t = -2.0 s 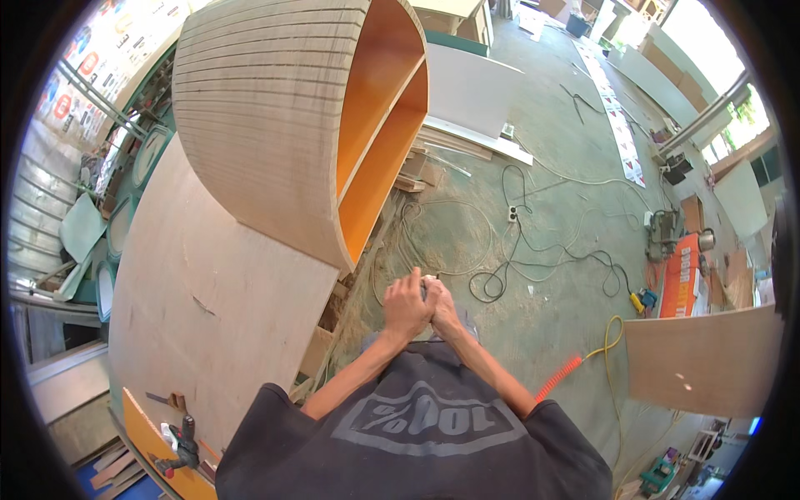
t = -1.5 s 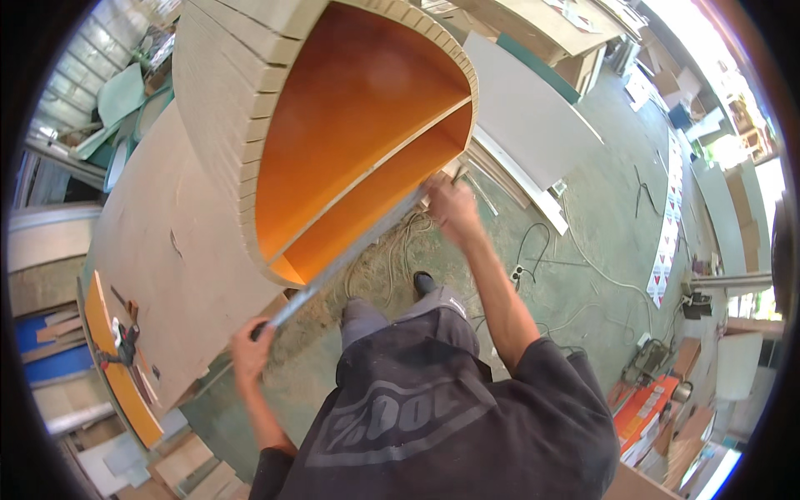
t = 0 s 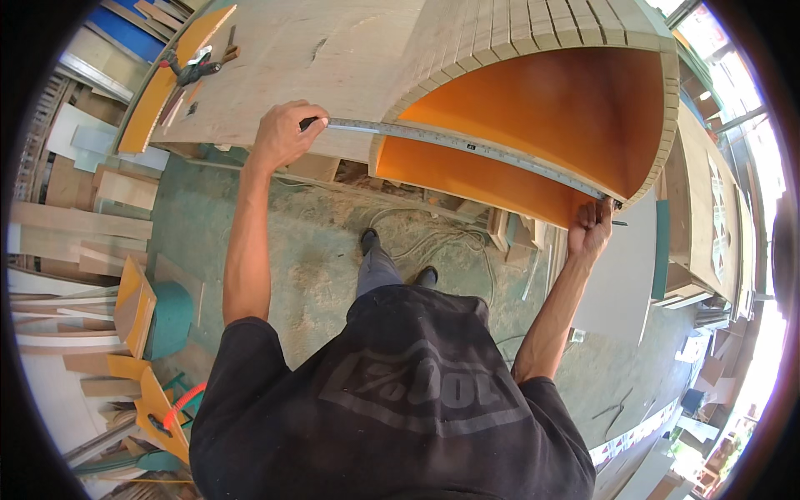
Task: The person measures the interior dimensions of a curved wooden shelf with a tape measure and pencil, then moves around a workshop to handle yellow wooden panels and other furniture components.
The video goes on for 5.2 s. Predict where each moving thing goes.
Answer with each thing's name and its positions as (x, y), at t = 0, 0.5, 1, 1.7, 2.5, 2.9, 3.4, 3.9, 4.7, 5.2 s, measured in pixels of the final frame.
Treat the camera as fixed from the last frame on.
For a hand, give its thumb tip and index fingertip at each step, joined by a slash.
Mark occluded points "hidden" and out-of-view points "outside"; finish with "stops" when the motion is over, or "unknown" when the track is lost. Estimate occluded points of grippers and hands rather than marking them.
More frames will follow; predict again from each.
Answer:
tape measure with silver blade: (458, 142) (456, 142) (456, 141) (455, 141) (456, 141) (455, 141) (456, 142) (458, 142) (477, 149) (479, 150)

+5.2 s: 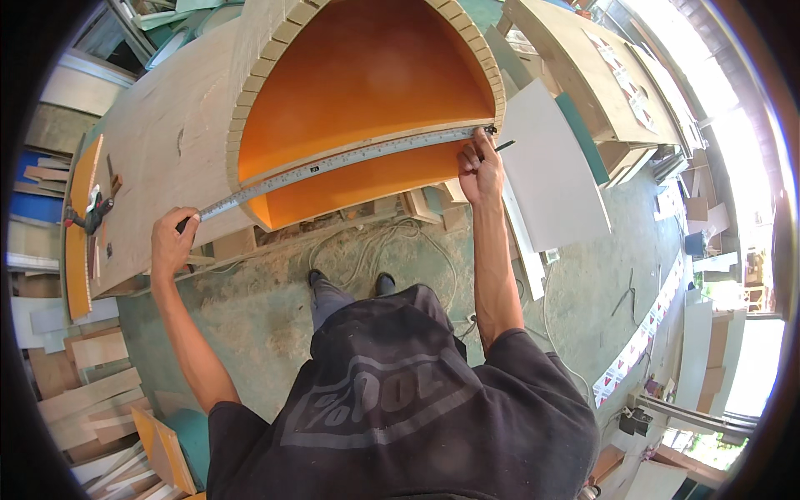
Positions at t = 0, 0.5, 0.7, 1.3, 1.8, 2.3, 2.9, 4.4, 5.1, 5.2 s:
tape measure with silver blade: (330, 162) (331, 163) (326, 164) (313, 167) (312, 167) (312, 166) (311, 167) (326, 180) (376, 296) (372, 291)
dark pencil: (500, 147) (501, 149) (504, 146) (507, 145) (507, 145) (507, 146) (507, 146) hidden (472, 144) (434, 119)
left hand: (195, 216)/(193, 216) (195, 216)/(193, 216) (196, 216)/(195, 214) (200, 213)/(200, 213) (200, 215)/(201, 213) (198, 214)/(199, 211) (198, 214)/(199, 210) (215, 227)/(217, 226) (330, 310)/(331, 309) (328, 310)/(329, 309)
right hand: (481, 133)/(482, 134) (482, 133)/(483, 134) (485, 132)/(486, 136) (488, 128)/(489, 134) (488, 129)/(488, 133) (489, 129)/(487, 132) (489, 128)/(487, 133) (487, 134)/(484, 134) (437, 130)/(420, 155) (403, 107)/(397, 122)

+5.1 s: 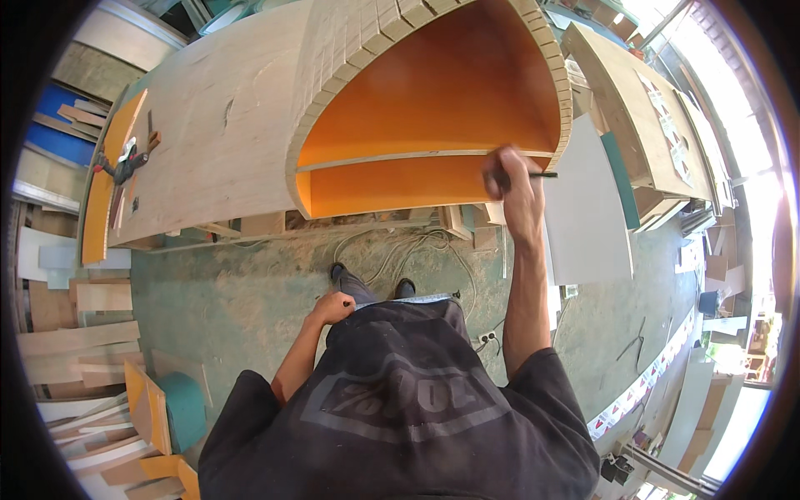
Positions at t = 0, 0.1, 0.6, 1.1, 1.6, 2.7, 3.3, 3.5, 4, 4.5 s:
tape measure with silver blade: (400, 301) (396, 296) (383, 292) (385, 293) (383, 293) (385, 292) (382, 250) (400, 242) (402, 221) (405, 219)
dark pencil: (532, 175) (501, 143) (468, 116) (466, 117) (470, 113) (499, 118) (454, 241) (467, 236) (509, 222) (510, 221)
left hand: (351, 307)/(352, 306) (350, 306)/(350, 306) (339, 312)/(340, 311) (340, 310)/(341, 310) (338, 311)/(340, 311) (340, 308)/(341, 308) (332, 266)/(331, 264) (348, 256)/(347, 254) (298, 238)/(292, 239) (295, 234)/(287, 237)
right hand: (502, 155)/(480, 176) (474, 126)/(464, 139) (441, 120)/(441, 122) (442, 121)/(443, 125) (444, 118)/(446, 123) (472, 114)/(467, 123) (448, 238)/(443, 244) (451, 227)/(444, 230) (500, 207)/(496, 207) (505, 207)/(502, 205)

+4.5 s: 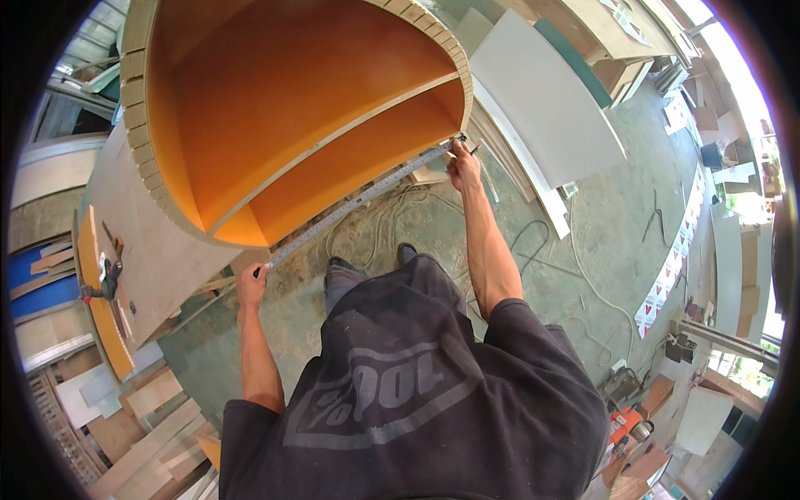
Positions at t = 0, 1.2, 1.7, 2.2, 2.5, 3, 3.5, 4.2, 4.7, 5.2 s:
left hand: (267, 265)/(263, 270) (265, 266)/(262, 269) (265, 263)/(262, 266) (265, 261)/(261, 265) (265, 262)/(262, 265) (264, 259)/(260, 261) (270, 255)/(267, 257) stops

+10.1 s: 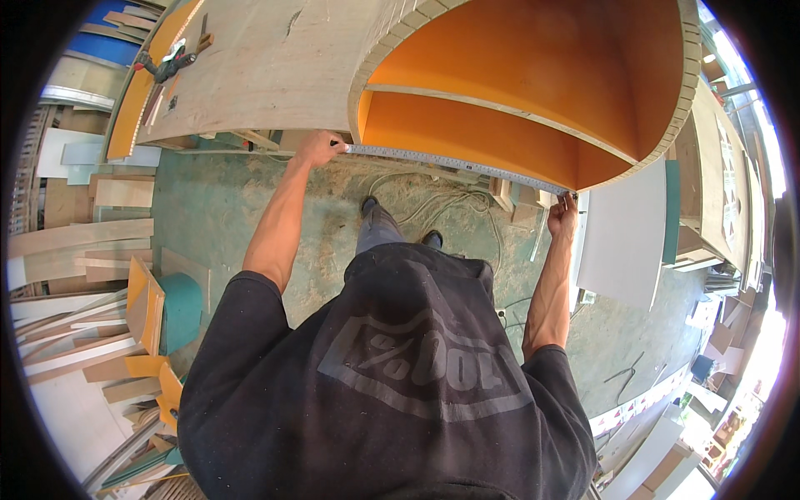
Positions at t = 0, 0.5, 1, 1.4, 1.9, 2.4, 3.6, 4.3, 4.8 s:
tape measure with silver blade: (454, 162) (454, 162) (455, 162) (455, 162) (455, 162) (455, 162) (454, 162) (453, 161) (434, 194)
left hand: (347, 147)/(342, 146) (347, 146)/(343, 145) (346, 146)/(342, 146) (346, 147)/(343, 146) (347, 147)/(342, 145) (348, 146)/(342, 145) (348, 146)/(342, 145) (347, 146)/(343, 146) (361, 187)/(355, 188)
right hand: (569, 191)/(567, 191) (569, 193)/(567, 188) (569, 191)/(567, 189) (569, 191)/(567, 190) (569, 191)/(568, 190) (570, 191)/(567, 189) (570, 190)/(567, 189) (569, 190)/(567, 189) (514, 214)/(511, 206)

